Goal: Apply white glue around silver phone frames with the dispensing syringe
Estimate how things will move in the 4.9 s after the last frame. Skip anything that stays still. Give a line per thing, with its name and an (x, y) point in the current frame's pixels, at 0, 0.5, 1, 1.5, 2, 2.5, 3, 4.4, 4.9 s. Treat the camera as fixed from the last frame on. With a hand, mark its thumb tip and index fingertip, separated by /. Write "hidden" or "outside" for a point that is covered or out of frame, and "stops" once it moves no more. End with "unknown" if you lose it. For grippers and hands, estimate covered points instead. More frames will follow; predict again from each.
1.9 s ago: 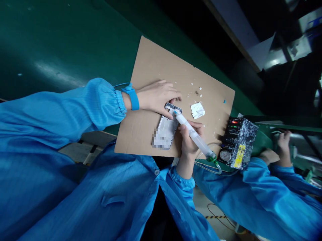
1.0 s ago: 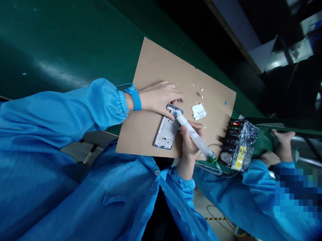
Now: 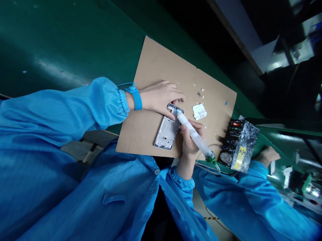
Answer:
white glue dispensing syringe: (195, 136) (195, 135) (195, 135) (200, 138) (201, 139) (214, 141) (211, 141) (202, 140) (211, 146)
silver phone frame: (169, 127) (168, 127) (169, 127) (170, 126) outside stops
small white wiping tissue: (199, 112) (199, 112) (199, 112) (199, 112) (199, 112) (199, 112) (199, 112) (192, 108) (191, 109)
left hand: (176, 118)/(183, 104) (176, 118)/(182, 104) (176, 118)/(183, 105) (176, 116)/(182, 101) (152, 12)/(144, 3) (164, 58)/(163, 49) (182, 109)/(179, 107) (191, 114)/(189, 112) (192, 113)/(189, 112)
right hand: (181, 125)/(188, 123) (181, 125)/(188, 122) (181, 125)/(188, 122) (189, 125)/(192, 124) (193, 125)/(194, 124) (211, 129)/(208, 127) (213, 129)/(210, 128) (197, 130)/(195, 126) (209, 134)/(204, 130)

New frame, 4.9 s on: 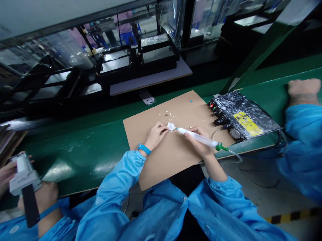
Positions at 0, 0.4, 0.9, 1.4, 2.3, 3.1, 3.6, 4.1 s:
white glue dispensing syringe: (199, 138) (202, 137) (182, 136) (193, 131) (198, 135) (210, 138) (208, 138) (206, 138)
small white wiping tissue: (171, 127) (163, 122) (163, 122) (173, 118) stops
left hand: (169, 130)/(170, 130) (153, 119)/(156, 120) (156, 120)/(150, 122) (148, 121)/(147, 120) (150, 125)/(149, 119) (119, 116)/(120, 119) (124, 118)/(124, 122) (119, 119)/(117, 117)
right hand: (185, 133)/(186, 132) (188, 130)/(191, 129) (169, 134)/(172, 129) (182, 125)/(186, 124) (186, 128)/(190, 126) (194, 131)/(200, 129) unknown

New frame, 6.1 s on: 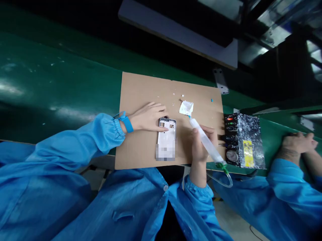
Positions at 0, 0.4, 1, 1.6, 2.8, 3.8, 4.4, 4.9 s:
white glue dispensing syringe: (206, 143) (194, 142) (191, 142) (191, 141) (193, 141) stops
right hand: (194, 128)/(198, 128) (179, 133)/(183, 133) (177, 132)/(181, 132) (178, 132)/(181, 132) (179, 132)/(183, 133) (180, 131)/(184, 133) stops

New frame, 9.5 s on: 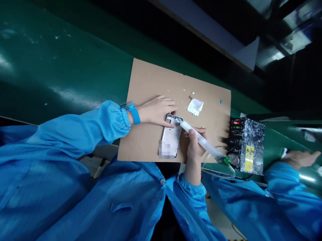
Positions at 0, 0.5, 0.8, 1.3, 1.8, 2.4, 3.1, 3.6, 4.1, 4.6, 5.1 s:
white glue dispensing syringe: (203, 141) (205, 143) (213, 143) (205, 133) (216, 145) (211, 143) (211, 144) (210, 144) (207, 145) (218, 149) (210, 146)
silver phone frame: (171, 136) (313, 49) stops
small white wiping tissue: (195, 106) (195, 106) (195, 106) (195, 106) (191, 120) (185, 123) (180, 124) (179, 122) (179, 121) (177, 119) (176, 119)
left hand: (174, 128)/(171, 117) (134, 41)/(125, 28) (155, 72)/(155, 68) (172, 106)/(173, 102) (171, 106)/(172, 102) (175, 131)/(173, 127) (178, 133)/(173, 131) (175, 130)/(179, 125) (179, 128)/(180, 123) (175, 125)/(176, 124) (175, 125)/(177, 125)
right hand: (190, 129)/(192, 132) (197, 130)/(195, 132) (207, 129)/(203, 130) (200, 125)/(202, 120) (208, 133)/(207, 138) (204, 133)/(204, 138) (201, 134)/(202, 140) (201, 134)/(202, 139) (196, 134)/(196, 137) (206, 136)/(203, 139) (199, 135)/(197, 138)

